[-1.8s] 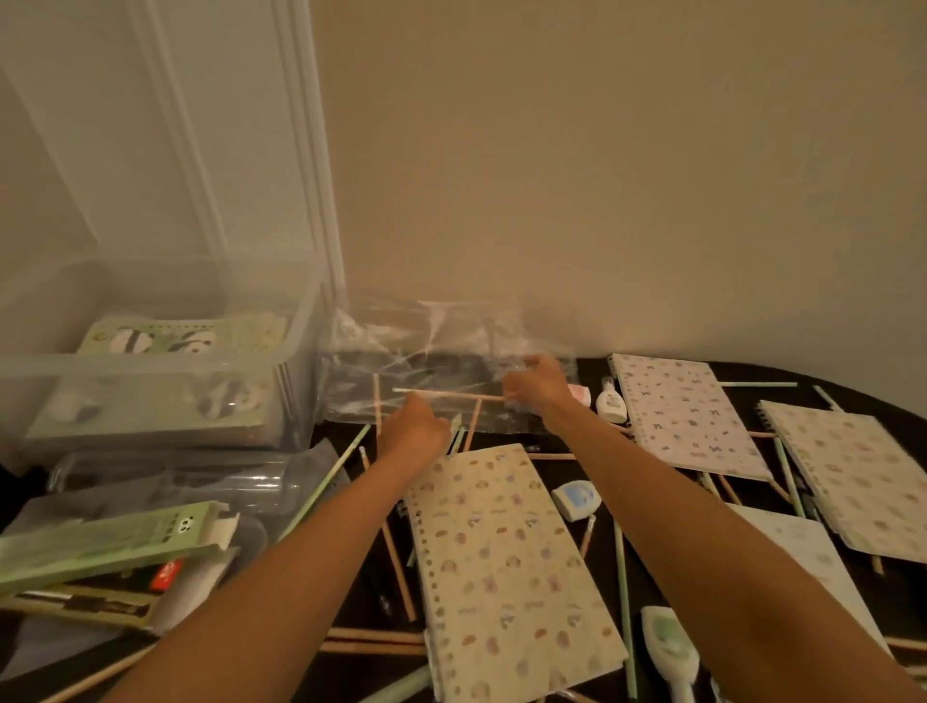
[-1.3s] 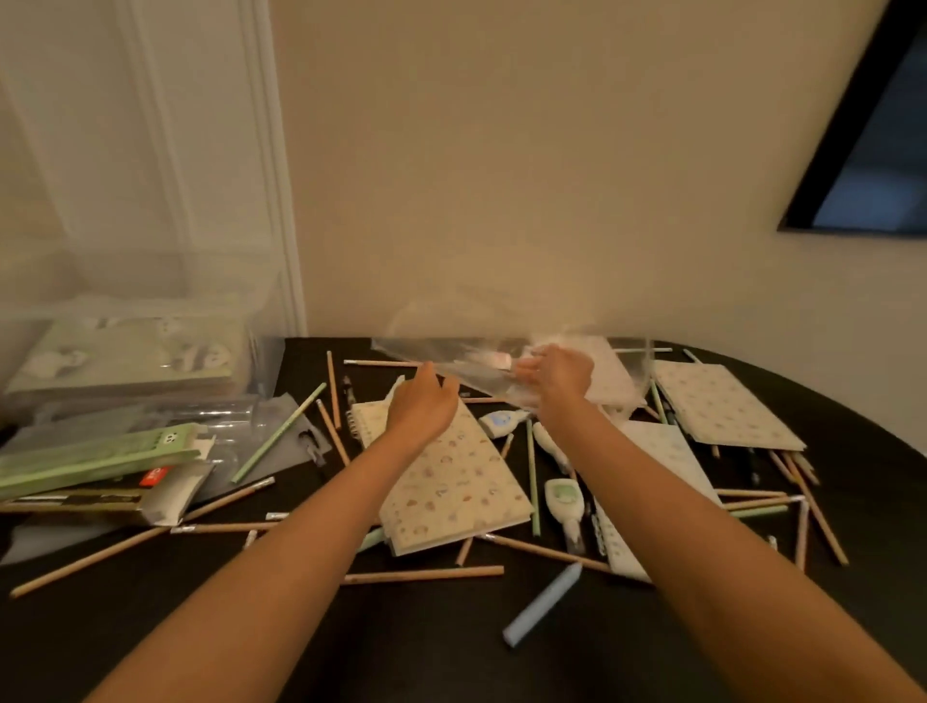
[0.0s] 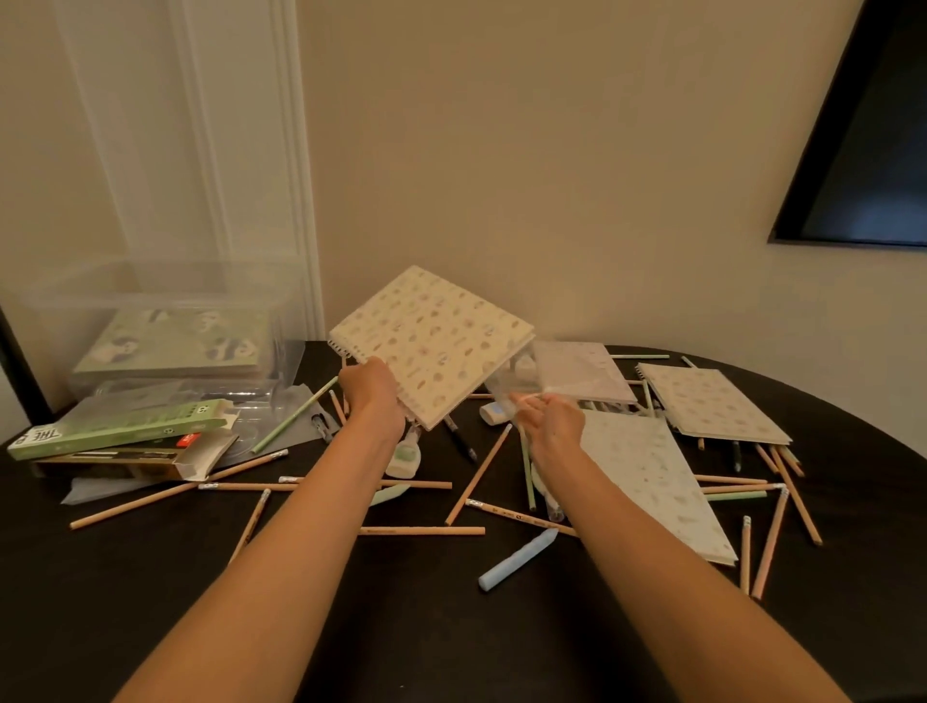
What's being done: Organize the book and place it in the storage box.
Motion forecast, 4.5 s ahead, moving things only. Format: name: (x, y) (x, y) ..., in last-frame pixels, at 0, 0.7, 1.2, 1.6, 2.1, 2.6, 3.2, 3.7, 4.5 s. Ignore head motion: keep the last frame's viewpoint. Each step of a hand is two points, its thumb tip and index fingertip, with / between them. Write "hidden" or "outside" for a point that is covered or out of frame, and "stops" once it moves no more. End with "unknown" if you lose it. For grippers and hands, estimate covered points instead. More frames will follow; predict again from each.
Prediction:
clear plastic bag: (529, 384) (484, 397) (455, 406) (443, 375) (451, 367) (493, 372) (447, 413) (444, 438) (444, 438)
yellow patterned spiral notebook: (432, 342) (484, 428) (573, 372) (562, 433) (509, 392) (451, 362) (413, 394) (427, 406) (427, 406)
pale blue patterned spiral notebook: (649, 478) (649, 478) (649, 478) (649, 478) (649, 478) (649, 478) (649, 478) (649, 478) (647, 454)
left hand: (375, 371)/(368, 356) (463, 354)/(466, 365) (464, 390)/(437, 378) (426, 402)/(427, 400) (475, 392)/(471, 382) (499, 372)/(493, 376) (421, 422)/(433, 435) (542, 387)/(541, 393) (631, 448)/(583, 411)
right hand: (536, 402)/(522, 393) (562, 377)/(545, 382) (630, 407)/(628, 395) (628, 429)/(623, 412) (543, 411)/(547, 392) (488, 409)/(472, 401) (414, 433)/(398, 423) (610, 413)/(599, 417) (675, 413)/(674, 412)

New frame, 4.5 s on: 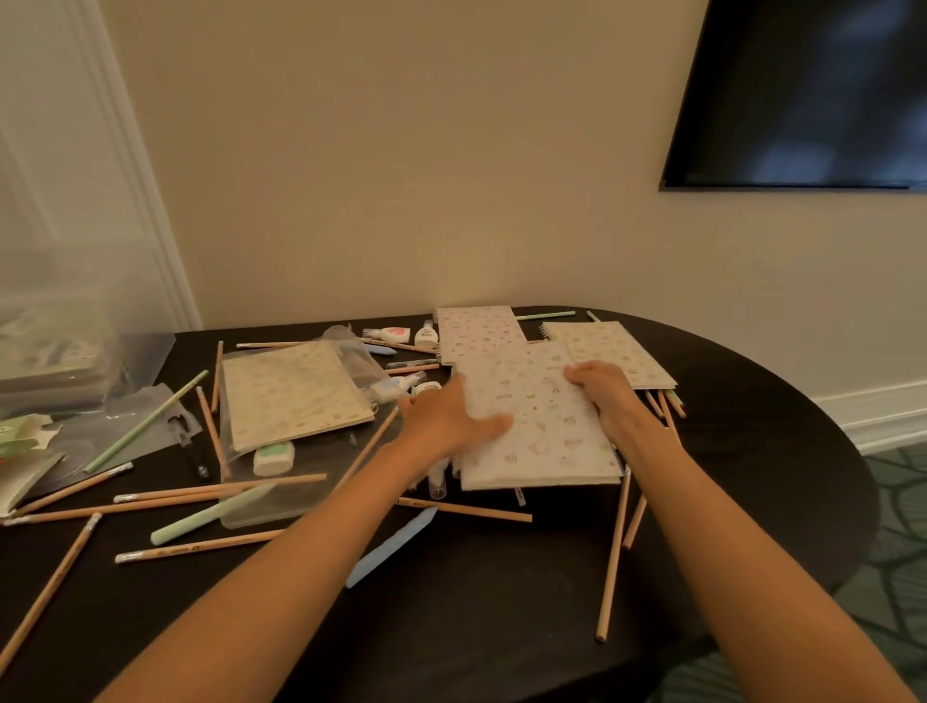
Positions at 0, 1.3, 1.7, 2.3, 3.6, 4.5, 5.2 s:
clear plastic bag: (311, 420) (311, 420) (314, 391) (308, 361) (316, 383) (289, 401) (289, 401)
pale blue patterned spiral notebook: (533, 415) (406, 369) (410, 450) (354, 406) (259, 381) stops
pink patterned spiral notebook: (481, 329) (481, 329) (481, 329) (481, 329) (481, 329) (482, 332) (460, 312)
left hand: (512, 411)/(471, 378) (290, 366)/(309, 363) (270, 393)/(268, 411) (264, 406)/(277, 395) (334, 379)/(351, 390) (442, 339)/(433, 341) unknown
right hand: (562, 370)/(562, 369) (485, 373)/(489, 358) (476, 408)/(476, 403) (438, 394)/(466, 374) (334, 410)/(345, 405) (514, 341)/(523, 347) unknown

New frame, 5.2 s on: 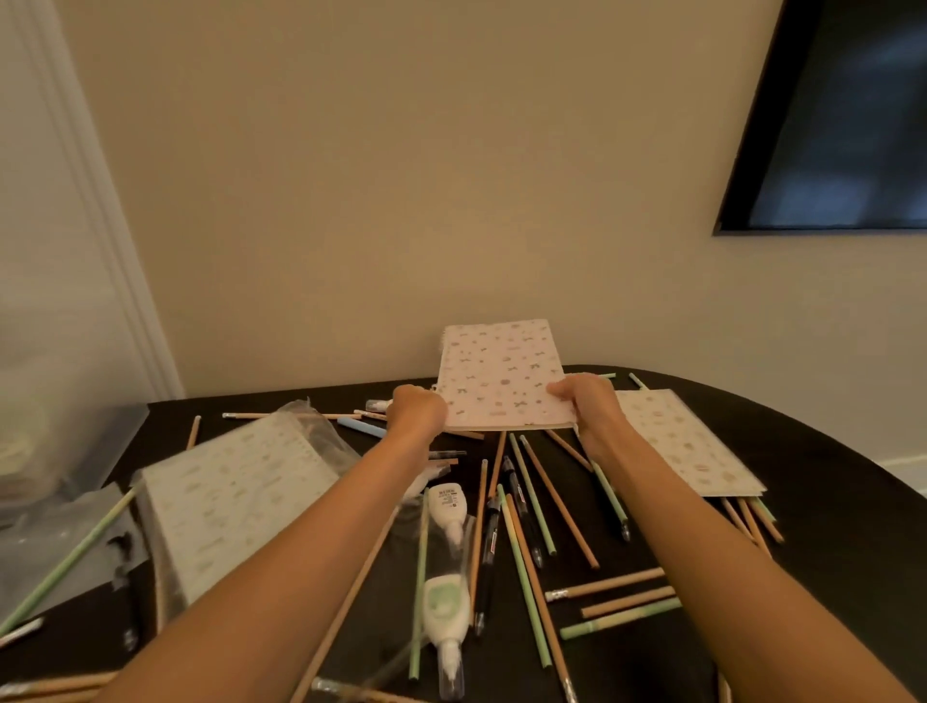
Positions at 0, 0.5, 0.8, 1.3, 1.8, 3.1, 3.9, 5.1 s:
clear plastic bag: (268, 493) (268, 493) (268, 493) (309, 496) (292, 465) (286, 475) (288, 490) (282, 517)
pink patterned spiral notebook: (483, 398) (455, 385) (436, 411) (481, 449) (443, 522) (234, 476) (242, 470) (244, 483)

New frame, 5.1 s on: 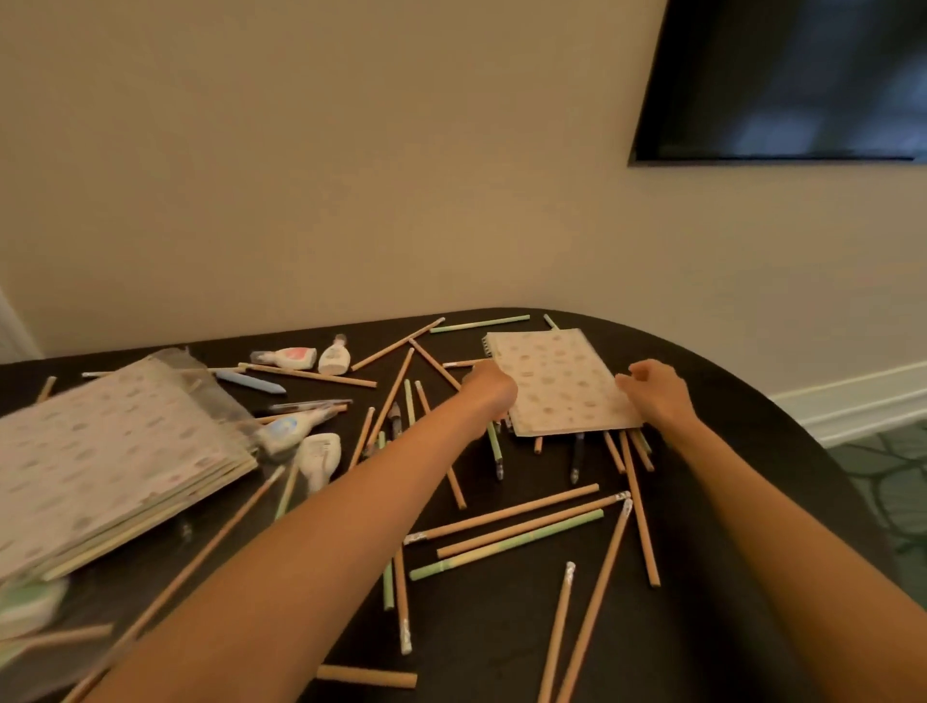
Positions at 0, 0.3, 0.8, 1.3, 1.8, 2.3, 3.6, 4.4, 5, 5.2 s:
clear plastic bag: (123, 478) (123, 478) (123, 478) (123, 478) (123, 478) (131, 437) (157, 433) (152, 443) (144, 454) (123, 445)
cream patterned spiral notebook: (562, 380) (563, 378) (563, 349) (380, 348) (304, 447) (305, 486) (78, 442) (96, 445) (65, 456) (47, 436)
left hand: (500, 387)/(499, 380) (513, 391)/(505, 382) (507, 377)/(485, 360) (275, 336)/(283, 327) (56, 382)/(122, 397) (92, 489)/(116, 444) (156, 408)/(179, 397) (192, 380)/(204, 378) (165, 415)/(201, 404) (175, 417)/(183, 419)
right hand: (617, 378)/(628, 366) (605, 385)/(608, 381) (615, 353)/(610, 349) (453, 385)/(452, 354) (393, 409)/(402, 379) (382, 481)/(412, 437) (177, 478)/(192, 420) (176, 499)/(193, 454) (180, 490)/(192, 440) (157, 451)/(154, 421)

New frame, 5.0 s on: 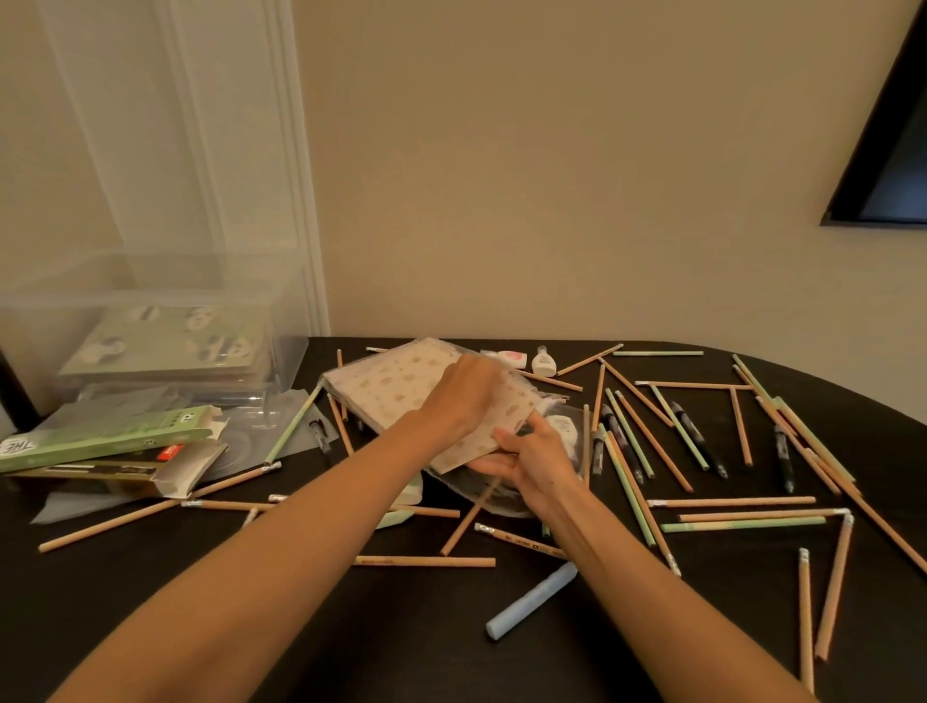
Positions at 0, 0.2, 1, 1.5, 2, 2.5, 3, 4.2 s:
clear plastic bag: (442, 406) (440, 396) (453, 411) (447, 402) (460, 414) (442, 401) (441, 410) (437, 404)
left hand: (489, 376)/(501, 374) (504, 377)/(503, 380) (499, 391)/(504, 384) (496, 374)/(501, 392) (467, 395)/(471, 378) (469, 395)/(466, 418) (489, 464)/(493, 436) (387, 418)/(385, 447)
right hand: (491, 430)/(493, 398) (481, 400)/(473, 380) (491, 419)/(484, 402) (481, 416)/(469, 392) (486, 425)/(488, 399) (471, 421)/(474, 394) (520, 422)/(518, 427) (522, 386)/(526, 416)

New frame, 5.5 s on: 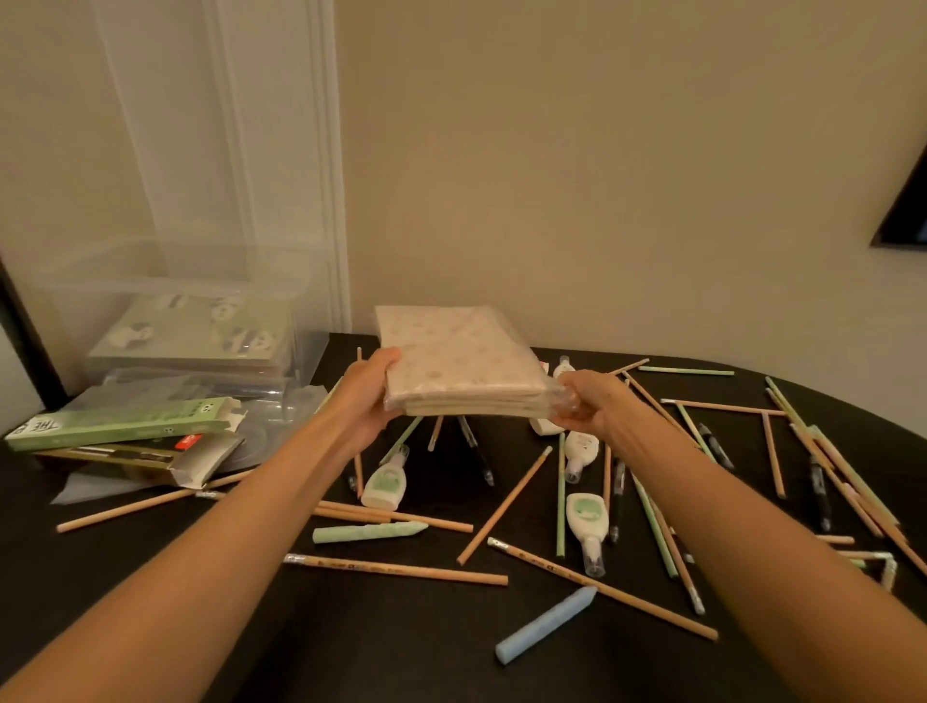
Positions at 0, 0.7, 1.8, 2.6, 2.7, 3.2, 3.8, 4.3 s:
clear plastic bag: (463, 359) (370, 267) (236, 193) (213, 274) (218, 288) (217, 300) (195, 282) (195, 282)
cream patterned spiral notebook: (461, 352) (369, 258) (236, 196) (213, 277) (218, 290) (217, 303) (191, 274) (191, 274)
left hand: (402, 353)/(418, 356) (318, 260)/(332, 266) (207, 280)/(229, 214) (211, 236)/(205, 242) (217, 258)/(209, 250) (218, 278)/(227, 267) (252, 210)/(263, 202) (179, 422)/(214, 369)
right hand: (551, 392)/(553, 384) (446, 280)/(438, 311) (286, 196)/(293, 194) (249, 274)/(249, 274) (244, 277)/(253, 289) (235, 271)/(247, 264) (331, 235)/(332, 224) (274, 397)/(275, 413)

